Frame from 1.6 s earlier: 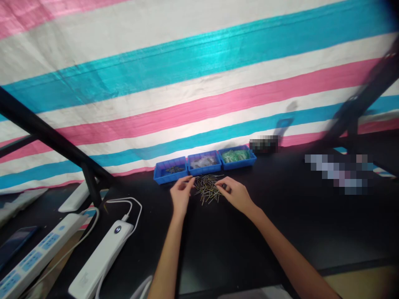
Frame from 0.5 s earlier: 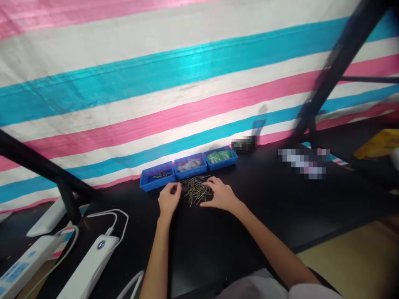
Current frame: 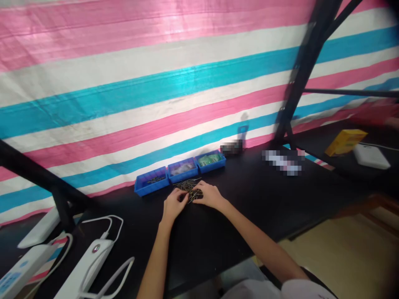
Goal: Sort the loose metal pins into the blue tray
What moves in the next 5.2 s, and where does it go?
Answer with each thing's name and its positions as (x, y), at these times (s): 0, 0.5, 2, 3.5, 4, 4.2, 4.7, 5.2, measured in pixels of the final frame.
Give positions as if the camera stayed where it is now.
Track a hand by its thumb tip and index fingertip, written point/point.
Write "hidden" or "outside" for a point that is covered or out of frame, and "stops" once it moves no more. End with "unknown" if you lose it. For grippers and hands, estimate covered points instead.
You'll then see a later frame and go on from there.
left hand: (188, 195)/(189, 195) (186, 194)/(186, 194) (187, 189)/(187, 188) (173, 190)/(174, 192) (188, 195)/(189, 196) (187, 193)/(188, 193) (191, 194)/(191, 192) (191, 191)/(191, 191)
right hand: (194, 202)/(193, 192) (194, 193)/(194, 193) (190, 192)/(190, 192) (202, 207)/(199, 184) (197, 195)/(197, 190) (197, 195)/(197, 191) (198, 192)/(196, 189) (193, 188)/(193, 181)

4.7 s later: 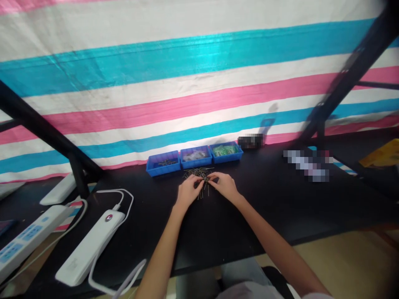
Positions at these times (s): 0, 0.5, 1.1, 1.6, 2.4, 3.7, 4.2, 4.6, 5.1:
left hand: (203, 182)/(203, 180) (205, 179)/(205, 179) (205, 178)/(204, 176) (204, 176)/(204, 175) (205, 178)/(204, 178) (172, 167)/(170, 161) (175, 166)/(170, 158) (196, 178)/(193, 186) (202, 182)/(200, 186)
right hand: (210, 181)/(208, 177) (208, 176)/(207, 169) (209, 173)/(208, 168) (202, 181)/(202, 181) (208, 173)/(208, 176) (207, 176)/(205, 175) (207, 181)/(207, 177) (207, 187)/(207, 181) (208, 185)/(207, 180)

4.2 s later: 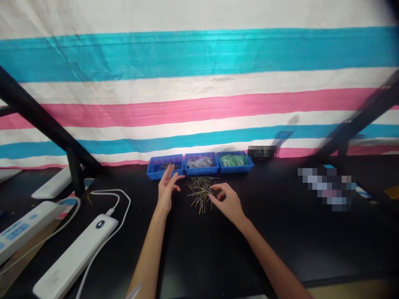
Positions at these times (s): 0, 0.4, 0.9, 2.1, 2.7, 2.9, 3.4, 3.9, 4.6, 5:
left hand: (178, 174)/(174, 164) (200, 190)/(195, 198) (206, 195)/(203, 198) (208, 190)/(209, 193) (216, 194)/(215, 196) (215, 192)/(214, 193) (213, 191)/(213, 190) (212, 196)/(212, 194) (212, 202)/(212, 200) (207, 192)/(208, 189)
right hand: (212, 195)/(212, 189) (211, 201)/(212, 193) (212, 198)/(212, 193) (214, 190)/(213, 184) (218, 187)/(215, 184) (218, 187)/(214, 184) (216, 188)/(212, 184) (213, 190)/(212, 190) (210, 194)/(210, 194) (211, 193)/(212, 193)

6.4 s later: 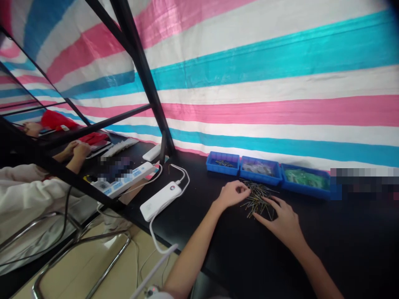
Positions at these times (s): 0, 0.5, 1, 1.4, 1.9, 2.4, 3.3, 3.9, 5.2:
left hand: (249, 191)/(249, 192) (258, 206)/(254, 202) (257, 203)/(257, 201) (258, 198)/(259, 197) (268, 231)/(262, 214) (261, 215)/(265, 215) (270, 201)/(270, 198) (270, 198)/(269, 195) (253, 184)/(252, 180)
right hand: (257, 212)/(263, 198) (262, 208)/(264, 200) (265, 205)/(266, 196) (270, 200)/(267, 197) (278, 197)/(278, 191) (276, 197)/(277, 193) (271, 203)/(267, 191) (265, 205)/(266, 203) (267, 200)/(264, 199)

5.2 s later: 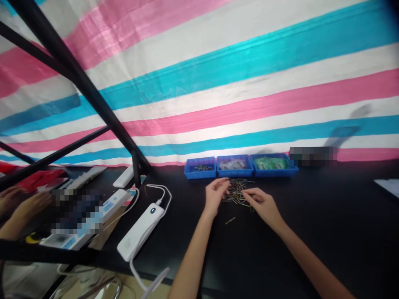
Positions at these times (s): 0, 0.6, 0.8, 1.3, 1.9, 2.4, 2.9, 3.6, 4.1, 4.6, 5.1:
metal pin: (230, 221) (230, 221) (245, 216) (269, 186) (263, 187) (260, 186) (225, 168) hidden hidden hidden hidden
left hand: (229, 183)/(228, 179) (210, 173)/(206, 164) (212, 174)/(215, 170) (230, 181)/(231, 178) (243, 190)/(241, 188) (244, 193)/(241, 192) (216, 176)/(212, 170) (241, 203)/(237, 197) (240, 196)/(243, 193) (239, 193)/(238, 188) (248, 196)/(246, 194)
right hand: (245, 195)/(243, 194) (236, 216)/(233, 210) (235, 220)/(234, 217) (252, 188)/(249, 190) (245, 194)/(242, 196) (248, 192)/(247, 192) (248, 191)/(245, 191) (252, 209)/(254, 189) (249, 197)/(248, 191) (253, 193)/(251, 192) (251, 191)/(248, 191)

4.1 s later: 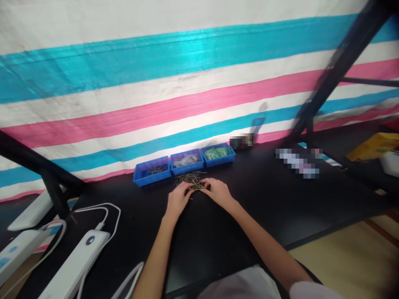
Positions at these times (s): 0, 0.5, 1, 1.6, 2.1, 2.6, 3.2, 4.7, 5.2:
metal pin: hidden hidden (199, 185) (194, 185) (158, 173) hidden hidden hidden hidden
left hand: (194, 190)/(196, 186) (192, 187)/(191, 183) (199, 189)/(198, 186) (194, 185)/(194, 184) (161, 177)/(158, 172) (166, 178)/(167, 172) (186, 181)/(189, 180) (196, 184)/(195, 183) (189, 182)/(189, 180)
right hand: (202, 189)/(201, 183) (203, 184)/(203, 184) (200, 183)/(199, 184) (196, 188)/(196, 189) (192, 203)/(191, 201) (193, 204)/(192, 204) (198, 187)/(197, 185) (200, 183)/(198, 182) (200, 182)/(200, 183)

